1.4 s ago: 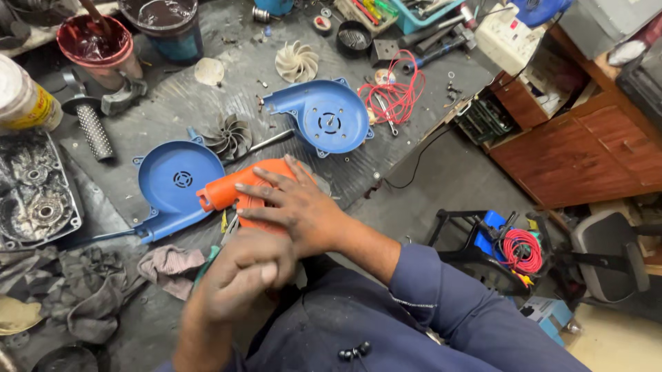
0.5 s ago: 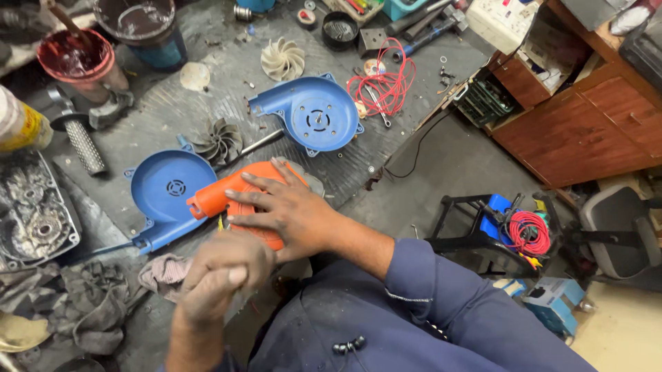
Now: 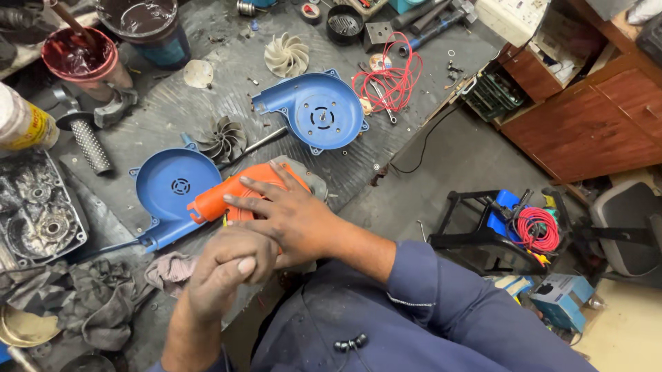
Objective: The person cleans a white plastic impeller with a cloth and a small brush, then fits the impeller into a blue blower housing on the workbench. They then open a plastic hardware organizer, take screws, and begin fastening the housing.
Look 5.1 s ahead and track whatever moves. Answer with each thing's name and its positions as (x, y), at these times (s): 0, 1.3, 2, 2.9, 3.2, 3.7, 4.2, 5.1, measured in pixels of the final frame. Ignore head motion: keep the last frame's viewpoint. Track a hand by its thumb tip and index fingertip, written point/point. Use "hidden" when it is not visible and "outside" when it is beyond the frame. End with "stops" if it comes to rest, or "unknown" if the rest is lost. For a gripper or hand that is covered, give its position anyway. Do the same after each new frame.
orange blower housing: (251, 198) (281, 217) (281, 217) (302, 200) (304, 199) (301, 198) (301, 199) (302, 194)
green-handled screwdriver: hidden (253, 264) (221, 235) (294, 135) (305, 141) (313, 134) (318, 113) (315, 114)
left hand: (252, 254)/(254, 274) (267, 279)/(251, 249) (246, 230)/(166, 231) (305, 147)/(280, 110) (312, 152)/(299, 119) (318, 149)/(312, 111) (333, 117)/(321, 76) (341, 104)/(333, 72)
right hand: (269, 262)/(232, 221) (296, 272)/(278, 212) (339, 199)/(336, 183) (333, 214)/(307, 153) (332, 216)/(305, 153) (329, 212)/(301, 150) (328, 212)/(305, 147) (313, 135)/(312, 121)

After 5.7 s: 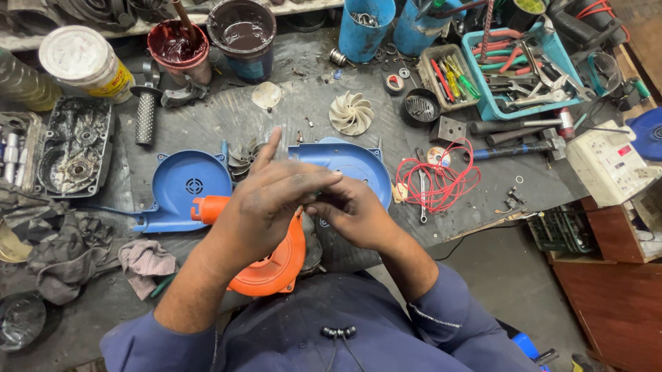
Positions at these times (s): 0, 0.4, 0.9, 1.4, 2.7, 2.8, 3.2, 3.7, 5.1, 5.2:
orange blower housing: (267, 253) (267, 253) (266, 250) (256, 250) (207, 269) (209, 268) (223, 265) (214, 276) (232, 270) (232, 272)
green-handled screwdriver: (316, 194) (314, 194) (309, 206) hidden (285, 228) (274, 227) (295, 224) (266, 241) (304, 229) (304, 232)
left hand: (310, 199)/(332, 173) (319, 202)/(331, 171) (304, 228)/(306, 209) (312, 220)/(300, 219) (280, 229)/(284, 225) (281, 230)/(284, 227) (288, 228)/(291, 227) (285, 234)/(286, 229) (293, 236)/(292, 233) (295, 237)/(289, 224)
right hand: (312, 211)/(307, 196) (315, 213)/(308, 196) (299, 217)/(312, 203) (322, 221)/(331, 208) (281, 245)/(292, 214) (289, 225)/(290, 207) (301, 241)/(305, 205) (264, 253)/(259, 216) (287, 243)/(319, 222) (300, 247)/(328, 225)

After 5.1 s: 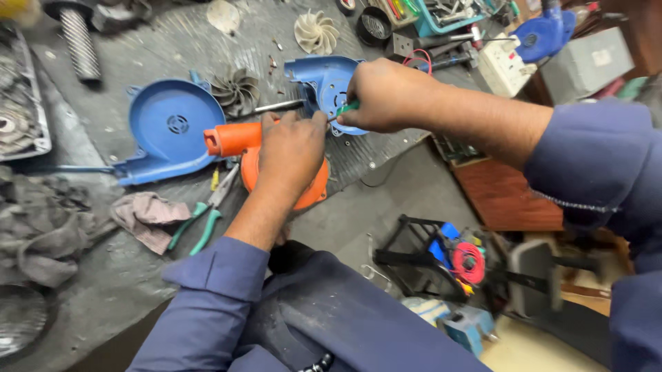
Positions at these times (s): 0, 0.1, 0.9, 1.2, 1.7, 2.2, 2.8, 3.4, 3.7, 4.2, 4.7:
orange blower housing: (277, 167) (277, 169) (287, 210) (290, 262) outside outside hidden hidden hidden hidden hidden
green-handled screwdriver: (344, 111) (339, 114) (331, 175) (298, 168) outside outside outside (193, 267) (97, 222) (114, 218) (114, 218)
blue blower housing with motor: (335, 93) (335, 93) (335, 93) (335, 93) (335, 93) (335, 93) (335, 93) (335, 93) (335, 93) (335, 93) (337, 126)
left hand: (320, 130)/(318, 128) (322, 131)/(313, 121) (300, 237)/(238, 176) (300, 300)/(250, 297) outside outside outside (235, 296)/(230, 276) (166, 232)/(133, 214) (322, 119)/(305, 110) (332, 149)/(310, 133)
right hand: (335, 123)/(353, 104) (346, 126)/(361, 106) (339, 209)/(328, 156) (301, 221)/(285, 209) outside outside outside (361, 325)/(343, 289) (395, 231)/(383, 210) (389, 139)/(374, 122) (370, 140)/(360, 121)

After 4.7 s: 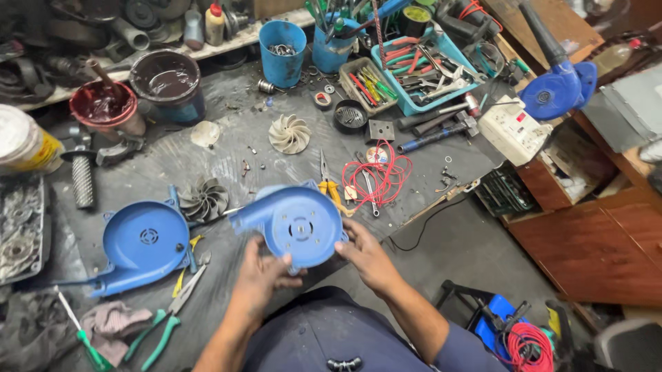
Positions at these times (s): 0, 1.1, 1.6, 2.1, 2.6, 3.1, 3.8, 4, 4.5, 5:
white plastic impeller: (289, 133) (293, 135) (304, 232) (304, 232) (304, 229) (303, 232) (312, 233) (310, 235) (294, 249) (282, 310)
pink cloth: (114, 328) (114, 328) (114, 328) (114, 328) (114, 328) (114, 328) (114, 328) (114, 328) (114, 328) outside
left hand: (290, 253)/(276, 233) (218, 276)/(227, 283) (309, 269)/(278, 223) (307, 267)/(287, 221) (313, 258)/(287, 211) (293, 261)/(274, 216) (315, 268)/(284, 228) (318, 271)/(282, 239) (203, 296)/(195, 293) outside/(30, 369)
right hand: (333, 241)/(329, 216) (294, 144)/(302, 111) (327, 252)/(331, 207) (334, 257)/(325, 213) (334, 258)/(307, 207) (334, 249)/(314, 207) (339, 236)/(317, 202) (339, 224)/(314, 204) (322, 241)/(299, 233) (291, 311)/(277, 283)

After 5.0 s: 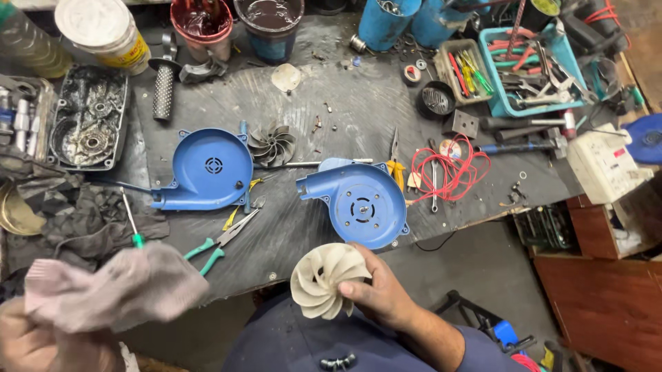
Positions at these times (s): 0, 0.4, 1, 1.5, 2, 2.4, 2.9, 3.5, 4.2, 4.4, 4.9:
white plastic impeller: (330, 281) (309, 309) (375, 342) (510, 354) (563, 313) (566, 270) (543, 274) (556, 276) (469, 282) (455, 292) (450, 301)
pink cloth: (116, 289) (231, 329) (326, 303) (473, 314) (512, 274) (512, 257) (506, 252) (505, 250) (422, 280) (413, 289) (415, 299)
blue electric blower with black nozzle: (647, 139) (647, 139) (647, 139) (647, 139) (647, 139) (647, 139) (649, 138) outside (574, 322) (566, 326) (558, 330)
left hand: (112, 280)/(97, 264) (225, 315)/(229, 301) (337, 333)/(330, 303) (484, 334)/(483, 321) (515, 303)/(536, 270) (539, 271)/(538, 243) (530, 249)/(531, 234) (543, 249)/(527, 241) (459, 269)/(460, 250) (448, 277)/(443, 258) (456, 290)/(429, 269)
right hand: (344, 286)/(329, 252) (312, 325)/(315, 294) (362, 360)/(374, 327) (504, 370)/(515, 351) (567, 319)/(561, 294) (564, 279)/(566, 264) outside outside (621, 319)/(606, 316) (609, 326)/(593, 323) (590, 329)/(582, 329)

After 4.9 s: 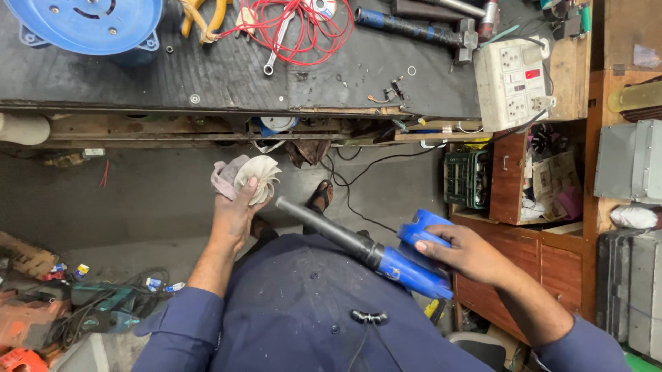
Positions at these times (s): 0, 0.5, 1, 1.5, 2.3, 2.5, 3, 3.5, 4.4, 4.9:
white plastic impeller: (258, 180) (269, 178) (324, 168) (377, 161) (430, 160) (415, 177) (274, 202) (163, 201) outside outside
pink cloth: (229, 177) (240, 175) (295, 156) (352, 143) (391, 147) (370, 158) (144, 266) (61, 290) outside outside
blue electric blower with black nozzle: (414, 258) (423, 250) (491, 228) (638, 112) (597, 62) stops
left hand: (260, 163)/(247, 139) (270, 159)/(263, 140) (329, 144)/(327, 131) (371, 134)/(367, 122) (425, 159)/(411, 136) (407, 172)/(396, 146) (181, 276)/(192, 261) (51, 276)/(81, 276) outside outside
right hand: (419, 247)/(419, 249) (423, 235)/(429, 237) (510, 238)/(515, 206) outside outside (551, 139)/(510, 88) (295, 158)/(234, 164) (184, 150)/(108, 163) outside outside

